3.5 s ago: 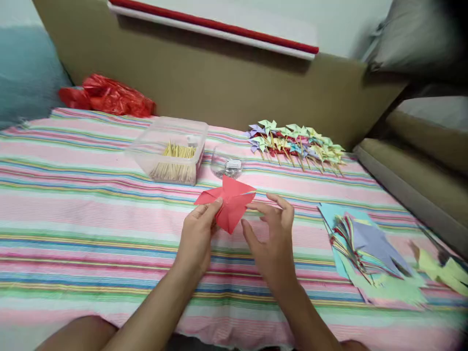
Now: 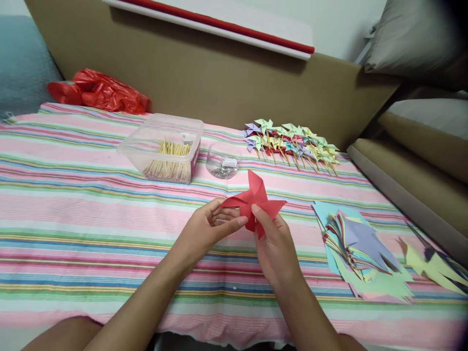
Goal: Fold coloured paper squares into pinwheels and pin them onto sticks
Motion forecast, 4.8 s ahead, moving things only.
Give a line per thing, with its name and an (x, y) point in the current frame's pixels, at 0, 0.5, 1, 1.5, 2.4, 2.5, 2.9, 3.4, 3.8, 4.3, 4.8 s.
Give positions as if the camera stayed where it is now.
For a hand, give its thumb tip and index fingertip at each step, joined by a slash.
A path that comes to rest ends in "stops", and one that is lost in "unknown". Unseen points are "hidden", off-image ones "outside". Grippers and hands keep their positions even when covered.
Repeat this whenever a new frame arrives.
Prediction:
red paper pinwheel: (253, 203) (242, 208) (224, 201) (223, 200) (236, 207) (237, 207) (239, 208) (237, 207) (226, 211) (177, 222) (135, 194)
left hand: (248, 218)/(244, 207) (240, 209)/(240, 214) (224, 197)/(221, 214) (223, 198)/(224, 207) (238, 206)/(231, 225) (239, 207)/(233, 226) (242, 209)/(238, 225) (242, 209)/(233, 224) (229, 210)/(223, 225) (176, 224)/(137, 266) (131, 191)/(125, 213)
right hand: (255, 205)/(251, 203) (242, 210)/(239, 208) (259, 209)/(262, 203) (239, 219)/(233, 218) (246, 212)/(245, 216) (246, 212)/(245, 216) (245, 212)/(247, 218) (243, 211)/(246, 217) (230, 226)/(231, 225) (323, 217)/(323, 233) (267, 251)/(286, 263)

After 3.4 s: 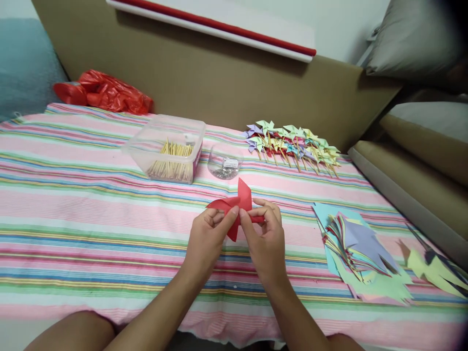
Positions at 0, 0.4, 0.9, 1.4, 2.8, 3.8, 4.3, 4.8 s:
red paper pinwheel: (238, 208) (227, 211) (181, 221) (141, 194) (160, 164) (171, 168) (172, 165) (193, 169)
left hand: (243, 209)/(235, 224) (231, 210)/(224, 224) (181, 222)/(143, 261) (138, 190)/(131, 212) (159, 157)/(160, 166) (168, 163)/(168, 175) (170, 161)/(172, 171) (192, 166)/(193, 177)
right hand: (244, 212)/(247, 217) (231, 226)/(232, 225) (322, 217)/(323, 233) (267, 251)/(286, 263) (209, 167)/(215, 168) (214, 170)/(219, 172) (221, 154)/(218, 155) (271, 224)/(269, 232)

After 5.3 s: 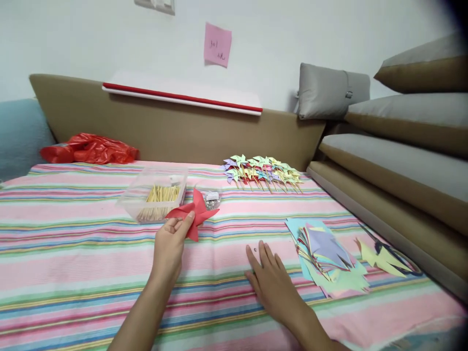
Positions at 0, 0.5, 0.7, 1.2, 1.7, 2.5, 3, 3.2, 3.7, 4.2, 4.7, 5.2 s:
red paper pinwheel: (195, 214) (204, 221) (210, 223) (227, 233) (229, 235) (232, 236) (239, 236) (240, 235) (241, 236) (242, 236) (241, 239) (240, 241)
small metal pin: (255, 249) (256, 240) (256, 236) (228, 241) (230, 242) (234, 242) (238, 240) (238, 240) hidden hidden hidden hidden
left hand: (196, 215)/(194, 221) (205, 220)/(202, 226) (211, 223)/(205, 233) (228, 233)/(214, 248) (230, 236)/(219, 251) (234, 239)/(233, 242) (237, 245)/(237, 244) (237, 244)/(236, 246) (236, 243)/(231, 251) (235, 244)/(236, 242) (234, 245)/(237, 243) (232, 247)/(236, 245)
right hand: (249, 274)/(248, 250) (262, 259)/(255, 255) (260, 240)/(255, 239) (232, 242)/(229, 243) (238, 242)/(232, 243) (239, 242)/(234, 246) (241, 240)/(238, 245) (242, 240)/(239, 243) (243, 239)/(250, 225) (242, 240)/(239, 234) stops

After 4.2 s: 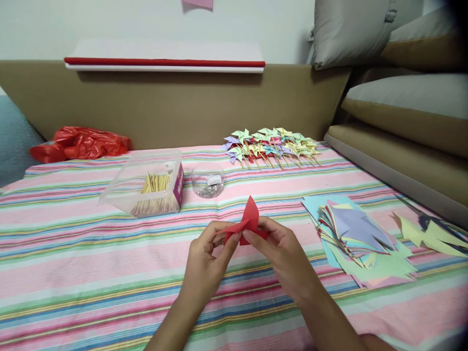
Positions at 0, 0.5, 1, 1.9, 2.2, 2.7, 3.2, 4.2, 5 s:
red paper pinwheel: (245, 225) (244, 230) (243, 232) (243, 237) (240, 251) (239, 249) (239, 240) (257, 205) (255, 202)
left hand: (237, 236)/(239, 233) (236, 237)/(240, 234) (234, 239)/(239, 236) (231, 241)/(239, 235) (228, 249)/(239, 242) (225, 248)/(240, 242) (230, 242)/(240, 236) unknown
right hand: (246, 231)/(241, 224) (244, 233)/(240, 226) (244, 232)/(240, 227) (246, 231)/(245, 230) (250, 241)/(243, 240) (250, 242)/(243, 241) (247, 237)/(244, 238) (258, 206)/(251, 207) (257, 201)/(252, 207)

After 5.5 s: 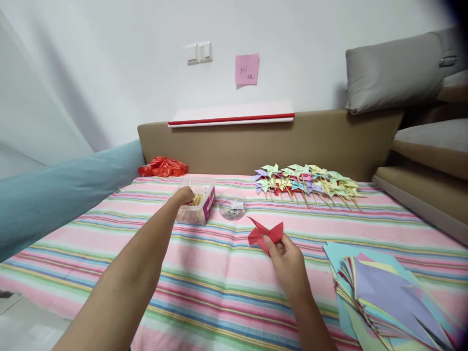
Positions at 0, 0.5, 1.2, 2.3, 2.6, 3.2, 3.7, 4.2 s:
red paper pinwheel: (265, 235) (269, 230) (251, 219) (175, 236) (182, 245) (177, 249) (164, 254) (171, 254)
wooden stick: (190, 185) (187, 190) (212, 234) (205, 245) (207, 249) (200, 257) (194, 267) (197, 262)
left hand: (198, 199)/(195, 197) (200, 178)/(196, 175) (213, 232)/(220, 233) (202, 251)/(204, 250) (204, 255)/(205, 254) (194, 257)/(201, 259) (193, 266)/(193, 265) (196, 262)/(196, 263)
right hand: (265, 234)/(265, 240) (267, 230)/(266, 233) (262, 225)/(260, 227) (209, 251)/(199, 248) (211, 254)/(200, 252) (206, 256)/(197, 257) (195, 262)/(190, 261) (200, 262)/(193, 261)

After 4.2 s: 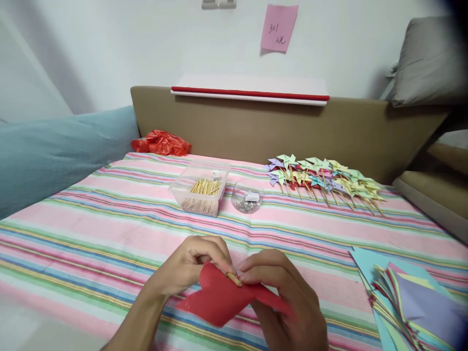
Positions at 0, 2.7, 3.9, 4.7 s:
red paper pinwheel: (232, 294) (304, 156) stops
purple paper square: (431, 310) (431, 310) (434, 300) (436, 299)
left hand: (230, 275)/(233, 279) (263, 279)/(261, 291) (270, 280)/(259, 294) (270, 280)/(260, 293)
right hand: (250, 286)/(241, 285) (396, 237)/(397, 236) (434, 317)/(412, 314) (455, 309)/(442, 307)

